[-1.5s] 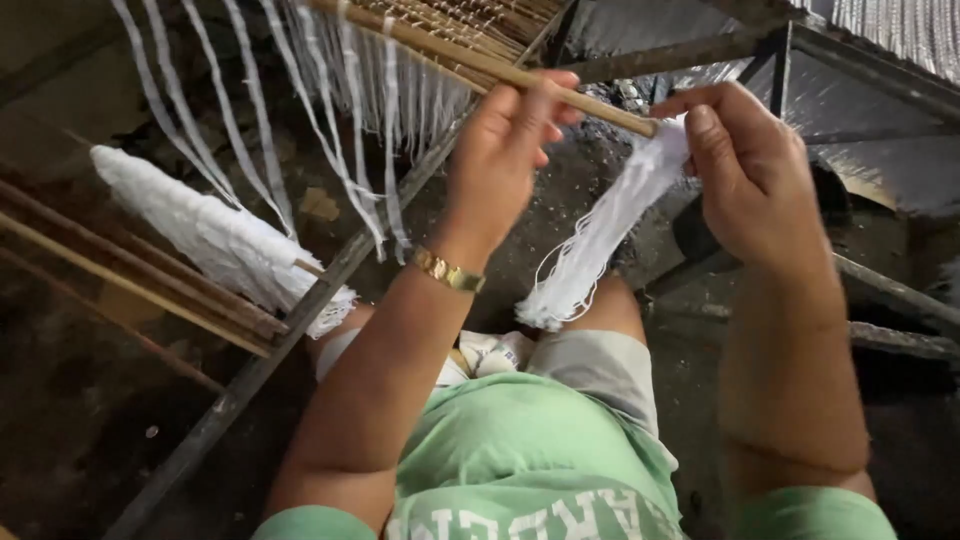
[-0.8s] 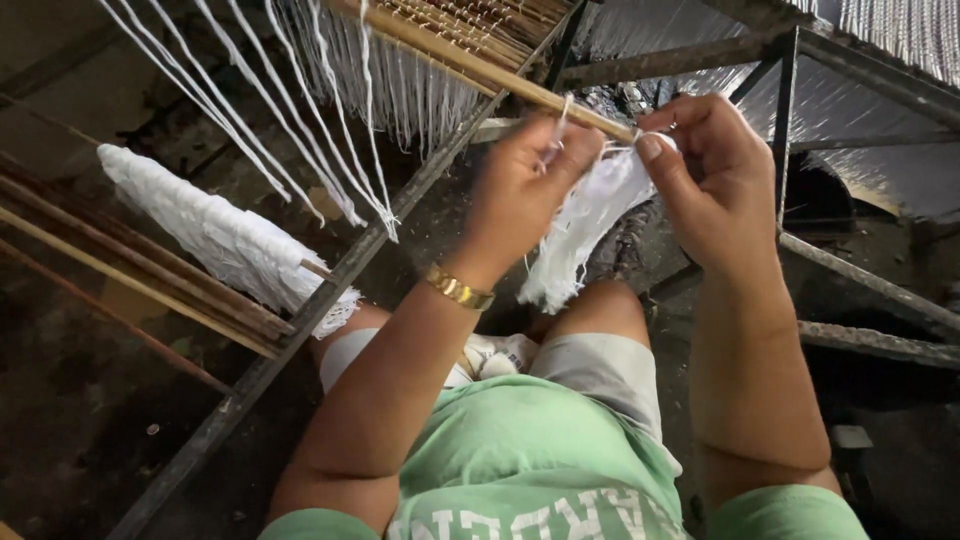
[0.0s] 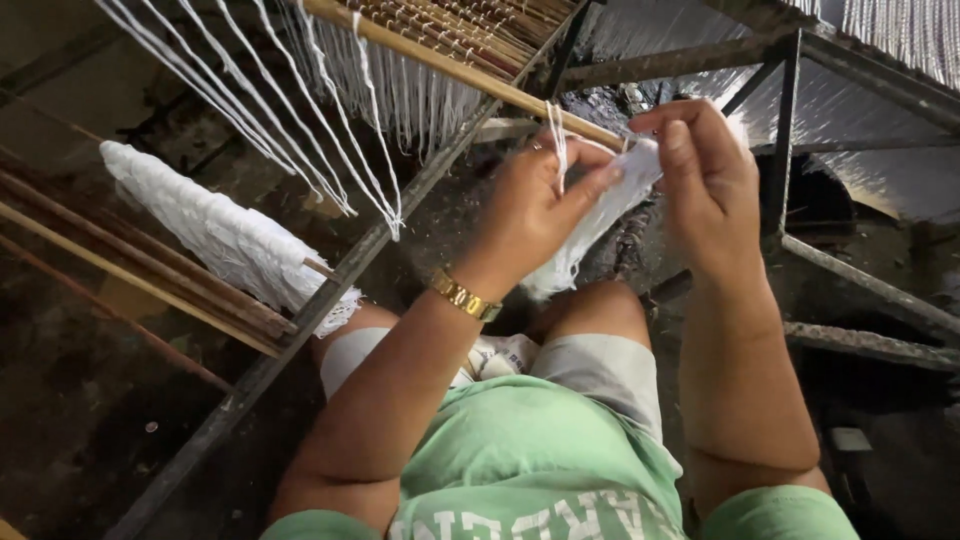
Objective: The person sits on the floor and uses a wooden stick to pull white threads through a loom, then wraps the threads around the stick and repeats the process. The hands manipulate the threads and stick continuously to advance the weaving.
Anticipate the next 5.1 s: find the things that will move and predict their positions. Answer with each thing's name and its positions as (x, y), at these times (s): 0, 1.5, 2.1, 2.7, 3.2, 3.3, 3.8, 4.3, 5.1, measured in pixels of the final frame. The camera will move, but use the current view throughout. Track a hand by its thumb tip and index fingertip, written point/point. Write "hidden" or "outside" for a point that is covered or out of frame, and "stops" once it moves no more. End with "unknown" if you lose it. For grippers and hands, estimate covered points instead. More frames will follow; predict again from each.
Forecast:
light wooden stick strung with white threads: (413, 50) (404, 50) (395, 27) (414, 21) (420, 25) (421, 26) (428, 31) (413, 33) (389, 30)
small bundle of white threads: (600, 210) (596, 210) (589, 198) (586, 169) (681, 96) (668, 102) (603, 195) (591, 212) (586, 216)
left hand: (617, 174)/(616, 178) (540, 128)/(547, 134) (481, 93)/(498, 129) (398, 72)/(429, 60) (508, 132)/(524, 141) (577, 112)/(592, 101) (596, 126)/(586, 105) (557, 128)/(572, 130) (590, 158)/(599, 162)
right hand: (670, 126)/(637, 128) (649, 130)/(669, 111) (628, 125)/(636, 115) (641, 102)/(657, 107) outside outside (654, 114)/(647, 108) (630, 140)/(641, 134) (603, 146)/(621, 124)

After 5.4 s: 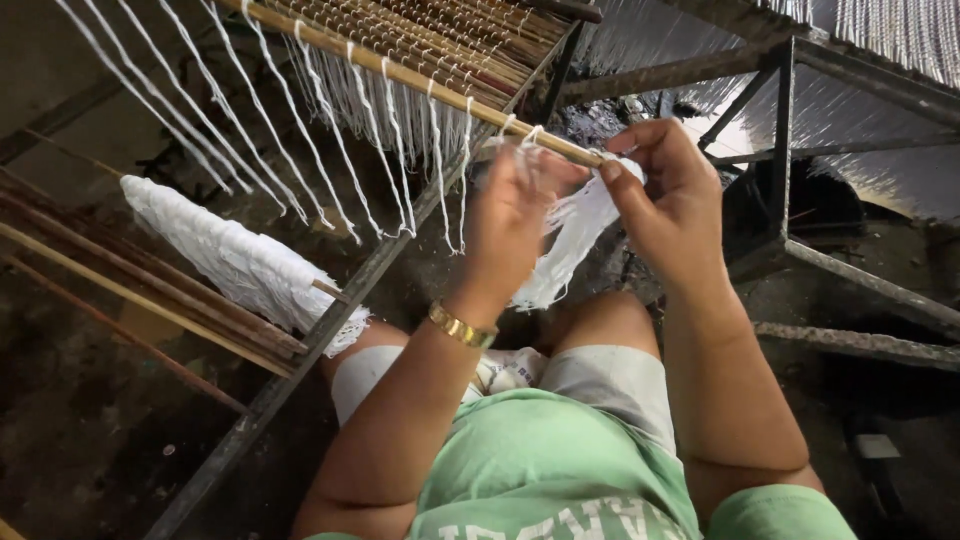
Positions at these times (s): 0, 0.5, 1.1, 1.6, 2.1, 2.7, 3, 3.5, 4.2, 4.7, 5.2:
light wooden stick strung with white threads: (382, 66) (383, 65) (385, 64) (381, 66) (332, 79) (304, 71) (308, 69) (307, 54) (276, 53) (296, 5) (327, 27)
small bundle of white threads: (578, 228) (574, 237) (574, 229) (575, 236) (566, 234) (780, 286) (708, 321) (611, 368) stops
left hand: (563, 178)/(559, 175) (580, 195)/(584, 184) (572, 193)/(580, 186) (584, 197)/(577, 201) (547, 160)/(559, 147) (405, 97)/(432, 91) (432, 107)/(459, 101) (496, 119)/(516, 113) (488, 139)/(508, 157) (449, 178)/(473, 214) (477, 282)/(483, 294)
right hand: (608, 161)/(615, 144) (592, 171)/(607, 140) (598, 174)/(606, 144) (601, 169)/(611, 141) (593, 177)/(581, 159) (853, 273)/(844, 249) (604, 346)/(600, 328) (587, 155)/(568, 134) (572, 148)/(562, 120) (579, 105)/(539, 77) outside

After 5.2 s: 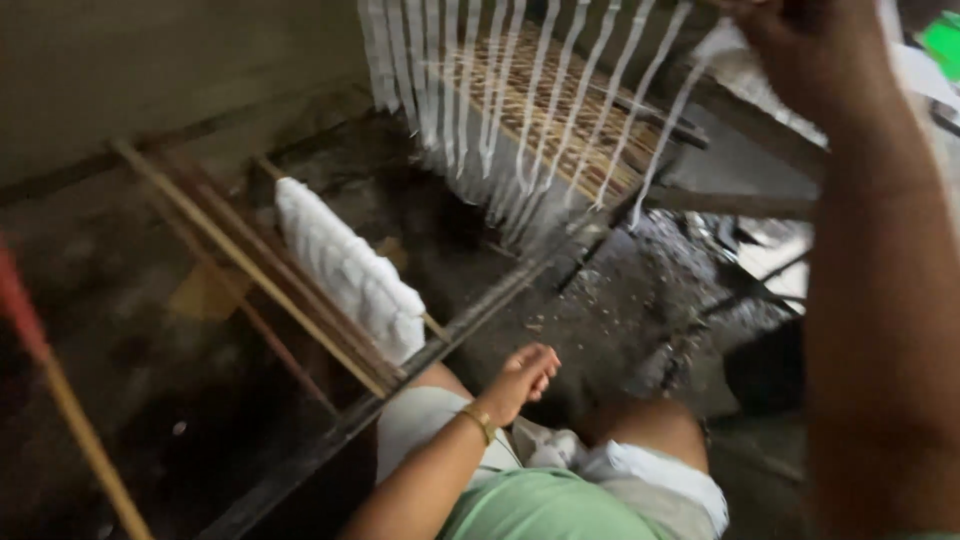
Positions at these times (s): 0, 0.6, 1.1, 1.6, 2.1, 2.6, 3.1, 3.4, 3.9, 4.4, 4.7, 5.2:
light wooden stick strung with white threads: (523, 111) (498, 111) (514, 128) (519, 133) (514, 140) hidden hidden hidden hidden hidden hidden hidden
small bundle of white threads: (660, 472) (660, 472) (660, 472) (660, 472) (647, 474) (635, 475) (622, 476) (614, 473) (610, 471) (528, 252) (526, 272) (524, 269)
thin brown wooden stick: hidden hidden hidden hidden (280, 244) (456, 187) (786, 300) (846, 327) (841, 339) (699, 261) (669, 317) (657, 327)
left hand: (550, 351)/(552, 364) (523, 374)/(521, 379) (516, 376)/(517, 381) (516, 373)/(516, 377) (515, 368)/(510, 373) (579, 391)/(563, 398) (606, 481)/(619, 448) (609, 457)/(607, 449) (595, 459)/(599, 437) (528, 235)/(514, 212) (500, 224)/(488, 198) (515, 234)/(500, 197)
right hand: (747, 8)/(767, 23) (582, 188)/(582, 171) (577, 207)/(579, 201) (584, 203)/(584, 193) (381, 336)/(362, 311) (510, 276)/(504, 270) (727, 325)/(733, 309) (736, 333)/(741, 319) (716, 335)/(726, 325) (809, 378)/(788, 384) (807, 395)/(797, 398) (791, 397)/(789, 404)

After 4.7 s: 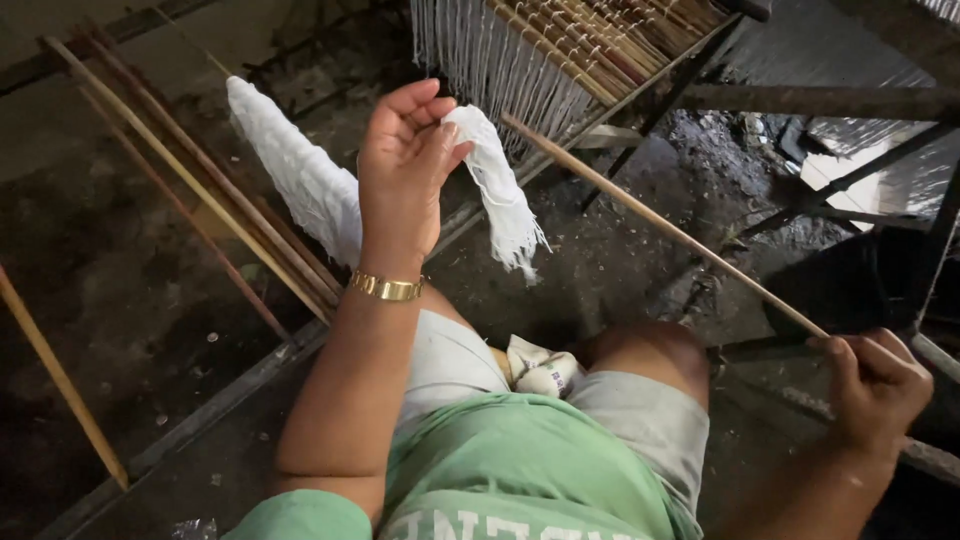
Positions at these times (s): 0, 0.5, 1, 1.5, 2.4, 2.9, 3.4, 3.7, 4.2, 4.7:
small bundle of white threads: (498, 187) (492, 183) (515, 193) (588, 258) (595, 232) (579, 316) (620, 266) (620, 280) (605, 305) (606, 298)
thin brown wooden stick: (682, 240) (667, 251) (713, 259) (774, 349) (760, 399) (794, 350) (725, 334) (739, 341) (702, 320) (697, 318)
left hand: (451, 126)/(435, 90) (464, 138)/(442, 88) (505, 151)/(484, 106) (583, 208)/(567, 156) (605, 228)/(599, 158) (620, 255)/(626, 204) (623, 264)/(621, 211) (627, 269)/(635, 228) (624, 278)/(632, 258) (604, 262)/(609, 258)
right hand: (836, 333)/(822, 335) (815, 334)/(812, 342) (857, 315)/(851, 311) (680, 291)/(682, 281) (665, 299)/(684, 311) (672, 299)/(677, 307) (687, 291)/(685, 291) (686, 298)/(691, 299) (681, 300)/(671, 297) (691, 301)/(672, 293)

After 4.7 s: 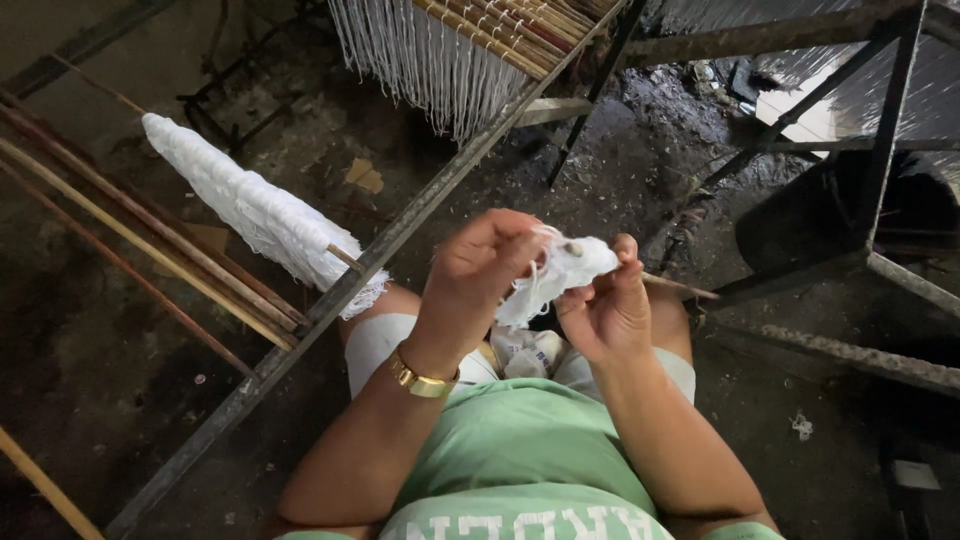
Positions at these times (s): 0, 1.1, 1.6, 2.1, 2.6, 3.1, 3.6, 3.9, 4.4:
small bundle of white threads: (552, 274) (558, 281) (371, 208) (395, 204) (399, 208) (532, 223) (619, 268) (591, 261) (623, 185)
thin brown wooden stick: (648, 278) (685, 310) (503, 196) (455, 178) (452, 185) (638, 205) (635, 222) (645, 225) (658, 146)
left hand: (536, 240)/(543, 235) (533, 250)/(533, 206) (244, 171)/(241, 155) (254, 153)/(241, 128) (170, 157)/(141, 161) (337, 192)/(339, 173) (368, 201)/(370, 199) (395, 216)/(389, 199) (603, 378)/(614, 377)
right hand: (638, 262)/(621, 257) (624, 274)/(640, 271) (805, 218)/(794, 221) (746, 220)/(761, 209) (817, 218)/(802, 206) (870, 228)/(868, 217) (871, 234)/(859, 241) (861, 234)/(852, 237) (625, 251)/(621, 209)

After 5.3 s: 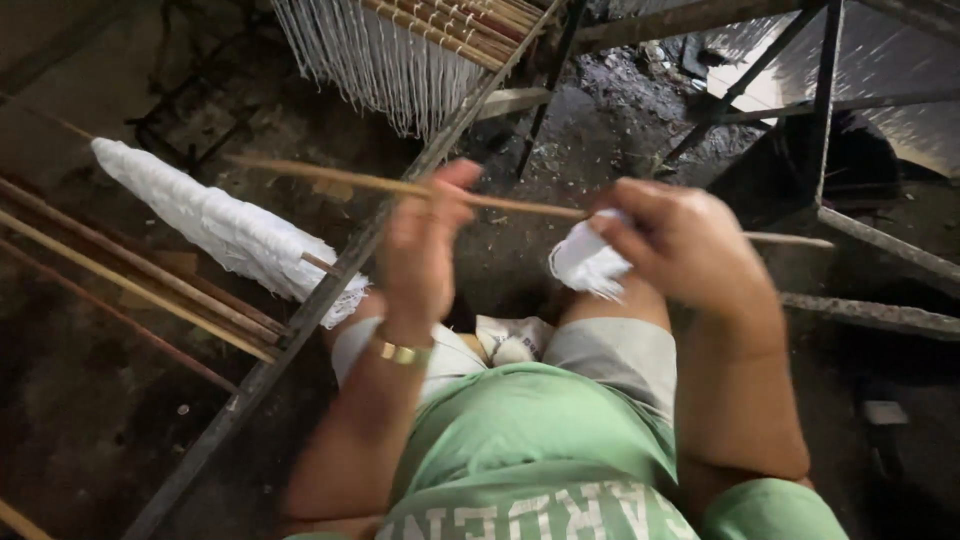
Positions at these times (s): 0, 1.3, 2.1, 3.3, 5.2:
small bundle of white threads: (590, 255) (554, 253) (539, 259) (562, 257) (711, 97)
thin brown wooden stick: (525, 206) (443, 197) (435, 200) (485, 203) outside
left hand: (466, 198)/(479, 172) (542, 248)/(552, 240) (540, 245)/(539, 242) (438, 205)/(465, 193) (626, 48)/(642, 42)
right hand: (592, 231)/(591, 217) (553, 238)/(574, 228) (566, 231)/(564, 224) (581, 227)/(600, 220) (769, 7)/(789, 17)

